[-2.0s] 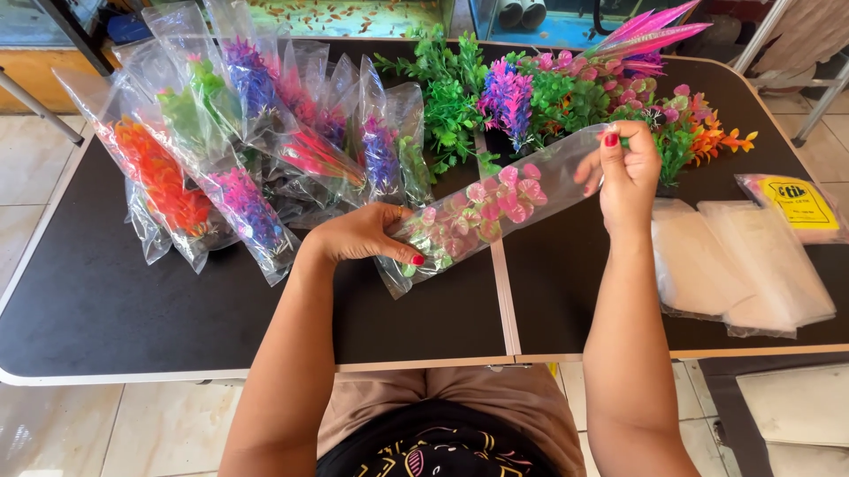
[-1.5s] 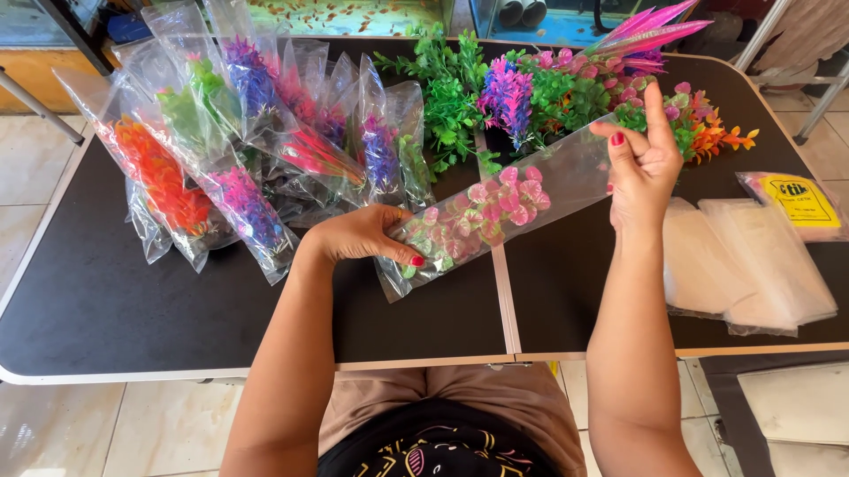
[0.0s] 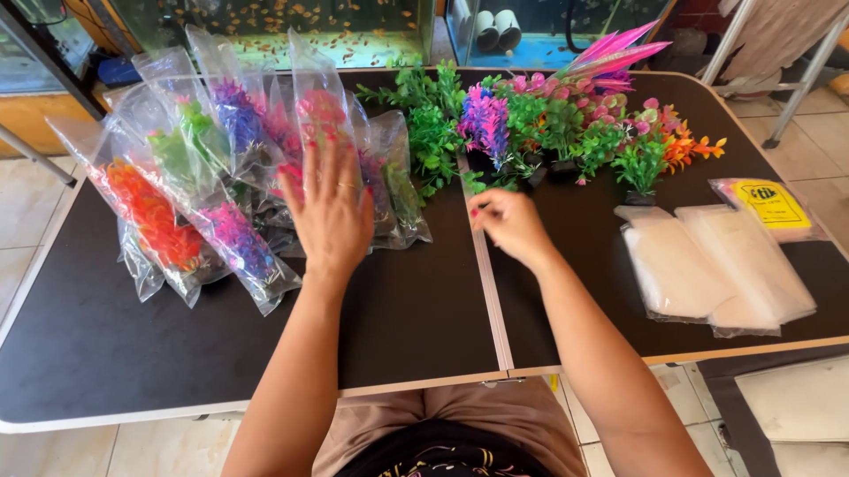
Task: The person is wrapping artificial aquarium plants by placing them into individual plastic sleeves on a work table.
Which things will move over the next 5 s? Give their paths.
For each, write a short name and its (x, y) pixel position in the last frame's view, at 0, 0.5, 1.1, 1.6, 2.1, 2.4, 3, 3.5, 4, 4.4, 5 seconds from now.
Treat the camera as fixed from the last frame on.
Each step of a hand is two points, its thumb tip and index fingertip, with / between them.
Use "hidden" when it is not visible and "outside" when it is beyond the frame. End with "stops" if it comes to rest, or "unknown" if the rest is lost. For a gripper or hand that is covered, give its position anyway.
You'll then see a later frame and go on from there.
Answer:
pink and green round-leaf plant in plastic sleeve: (322, 135) (323, 142) (325, 155) stops
clear plastic sleeve: hidden hidden hidden hidden (685, 265) (748, 256) (562, 198) (447, 243) (439, 277) (419, 287) (428, 288)
left hand: (367, 185)/(352, 146) (372, 204)/(342, 177) (377, 200)/(353, 168) (398, 203)/(382, 177) (431, 233)/(435, 218) (434, 237)/(435, 223) (434, 239)/(440, 228) (439, 218)/(435, 213) (442, 225)/(427, 230) (439, 222)/(428, 219) (448, 228)/(439, 218)
right hand: (475, 215)/(468, 204) (457, 231)/(447, 219) (430, 239)/(430, 206) (663, 259)/(693, 239) (677, 288)/(684, 290) (766, 268)/(756, 259) (580, 156)/(563, 158) (439, 199)/(444, 214) (437, 210)/(440, 213) (436, 208)/(434, 202) (443, 205)/(450, 221)

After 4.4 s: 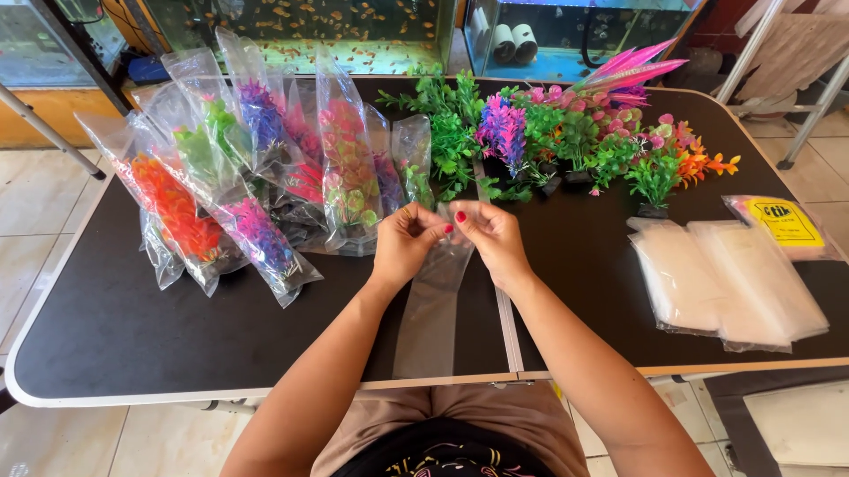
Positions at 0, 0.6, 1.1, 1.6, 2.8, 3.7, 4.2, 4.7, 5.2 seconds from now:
clear plastic sleeve: (434, 289) (443, 290) (443, 267) (456, 244) (456, 204) (444, 244) (456, 268) (455, 285) (445, 292)
left hand: (456, 226)/(446, 223) (466, 232)/(456, 222) (429, 209)/(433, 214) (460, 236)/(450, 234) (462, 234)/(453, 253) (450, 221)/(448, 222) (451, 219)/(444, 219) (448, 215)/(443, 223) (448, 217)/(449, 224)
right hand: (454, 212)/(451, 206) (461, 210)/(467, 226) (434, 239)/(432, 236) (455, 221)/(463, 231) (456, 223)/(457, 231) (447, 229)/(448, 225) (448, 229)/(459, 241) (451, 226)/(460, 231) (455, 215)/(455, 228)

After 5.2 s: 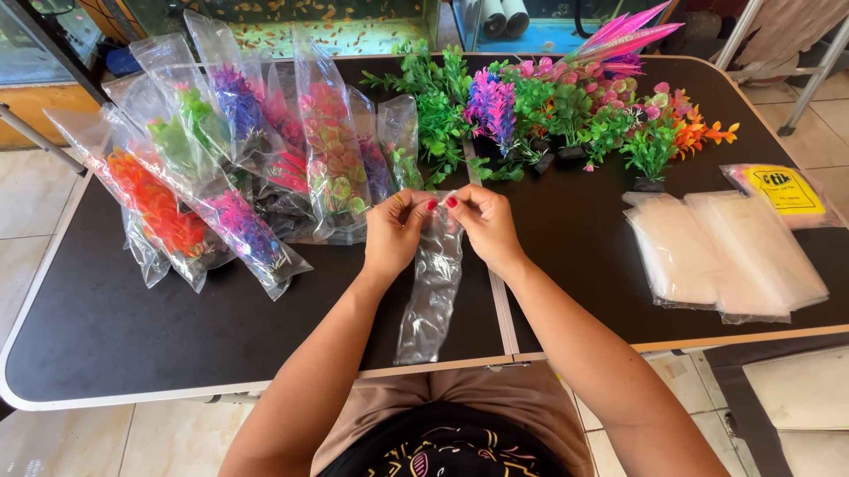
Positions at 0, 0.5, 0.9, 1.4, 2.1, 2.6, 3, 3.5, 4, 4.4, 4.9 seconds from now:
clear plastic sleeve: (435, 276) (423, 276) (417, 280) (419, 274) (427, 273) (427, 272) (420, 272) (419, 273) (424, 282) (410, 287) (408, 293)
pink and purple artificial plant: (494, 110) (490, 108) (503, 103) (538, 99) (517, 157) (496, 175) (497, 160) (478, 158) (469, 164) stops
left hand: (435, 199)/(436, 206) (435, 198)/(429, 208) (438, 206)/(432, 215) (432, 204)/(427, 198) (443, 211)/(422, 200) (444, 212)/(423, 199) (438, 206)/(421, 195) (441, 210)/(429, 191) (448, 222)/(435, 194) (444, 215)/(433, 196) (452, 213)/(437, 170)
right hand: (442, 196)/(443, 209) (498, 145)/(514, 133) (505, 140)/(517, 133) (513, 127)/(520, 123) (471, 175)/(485, 164) (452, 190)/(466, 184) (456, 181)/(469, 171) (450, 184)/(460, 176) (445, 192)/(457, 191) (439, 195)/(451, 198) (445, 203)/(448, 195)

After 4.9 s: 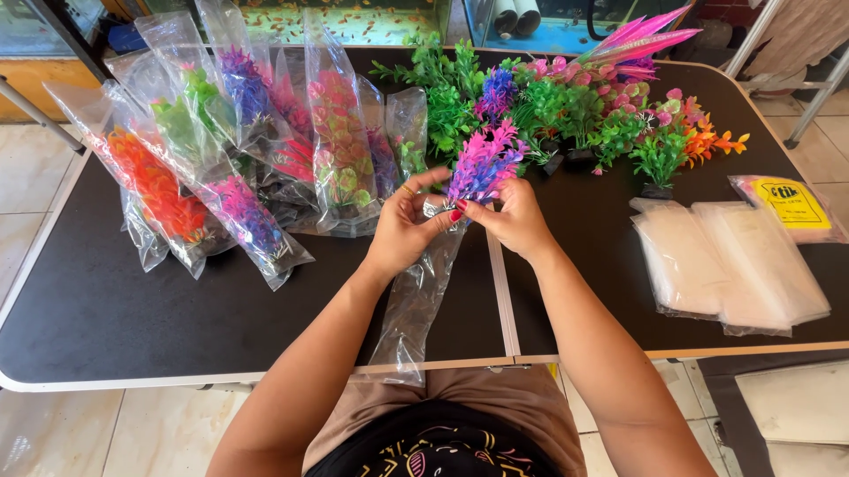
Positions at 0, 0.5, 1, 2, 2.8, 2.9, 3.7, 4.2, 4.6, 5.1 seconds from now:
clear plastic sleeve: (415, 291) (421, 292) (434, 294) (431, 297) (419, 286) (418, 286) (430, 297) (447, 282) (460, 285) (447, 295)
pink and purple artificial plant: (482, 168) (445, 163) (453, 163) (465, 171) (462, 178) (461, 178) (448, 192) (458, 185) stops
left hand: (465, 213)/(451, 168) (440, 190)/(427, 186) (433, 181)/(445, 183) (447, 201)/(444, 181) (449, 200)/(447, 200) (451, 201)/(447, 204) (451, 199)/(438, 202) (437, 192)/(432, 186) (448, 203)/(443, 202) (445, 199)/(439, 201)
right hand: (457, 203)/(461, 194) (442, 220)/(476, 135) (455, 205)/(471, 146) (472, 194)/(469, 185) (479, 176)/(464, 203) (475, 175)/(461, 195) (446, 213)/(454, 216) (463, 185)/(468, 207) (461, 185)/(461, 184) (474, 190)/(476, 186)

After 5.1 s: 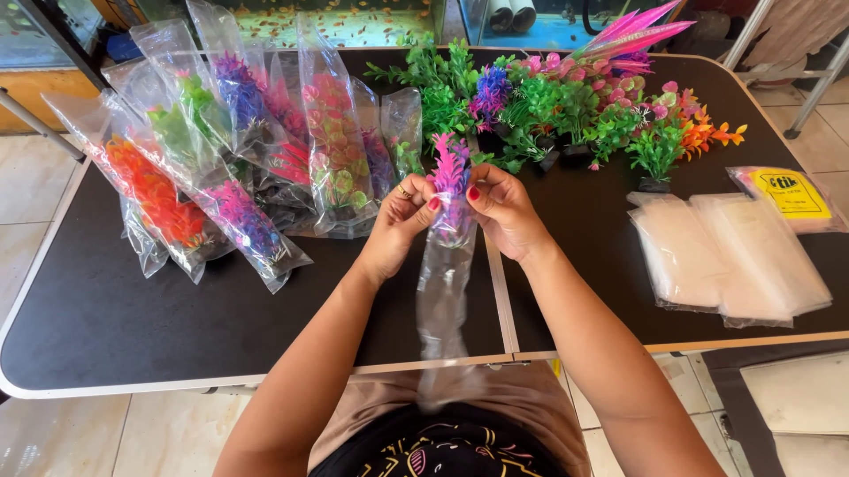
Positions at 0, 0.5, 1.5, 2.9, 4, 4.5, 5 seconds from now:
clear plastic sleeve: (443, 294) (434, 278) (435, 284) (433, 282) (436, 241) (451, 238) (446, 237)
pink and purple artificial plant: (450, 189) (450, 193) (446, 211) (441, 236) (457, 206) (468, 214) (466, 215)
left hand: (438, 199)/(433, 201) (448, 204)/(444, 189) (442, 196)/(439, 203) (436, 195)/(435, 204) (474, 236)/(455, 230) (468, 251)/(459, 245) (464, 243)/(463, 240)
right hand: (468, 189)/(470, 185) (457, 191)/(462, 182) (452, 200)/(458, 213) (449, 209)/(451, 218) (479, 166)/(484, 164) (506, 150)/(504, 154) (501, 152)/(506, 140)

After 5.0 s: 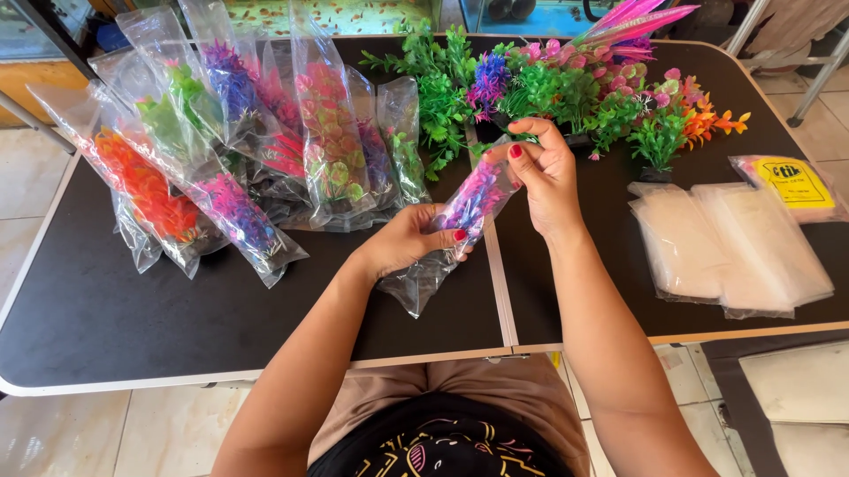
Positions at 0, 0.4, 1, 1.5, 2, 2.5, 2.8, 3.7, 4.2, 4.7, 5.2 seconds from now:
clear plastic sleeve: (452, 232) (473, 218) (469, 229) (470, 220) (446, 202) (447, 223) (448, 222) (441, 240) (474, 228) (484, 220) (486, 199)
pink and purple artificial plant: (472, 209) (488, 198) (482, 208) (479, 206) (452, 183) (456, 211) (456, 213) (440, 241) (479, 221) (487, 217) (482, 207)
left hand: (471, 238)/(470, 235) (469, 249)/(465, 245) (475, 250)/(475, 239) (469, 243)/(470, 238) (459, 223)/(453, 217) (470, 218)/(461, 212) (465, 216)/(449, 219) (472, 216)/(456, 224) (482, 264)/(481, 248) (479, 269)/(481, 254) (475, 265)/(479, 247)
right hand: (509, 144)/(514, 132) (540, 129)/(544, 118) (521, 138)/(528, 107) (526, 136)/(534, 113) (492, 152)/(478, 134) (461, 179)/(478, 177) (469, 166)/(471, 166) (480, 167)/(483, 171) (519, 143)/(524, 143) (553, 126)/(551, 135) (562, 124)/(548, 121)

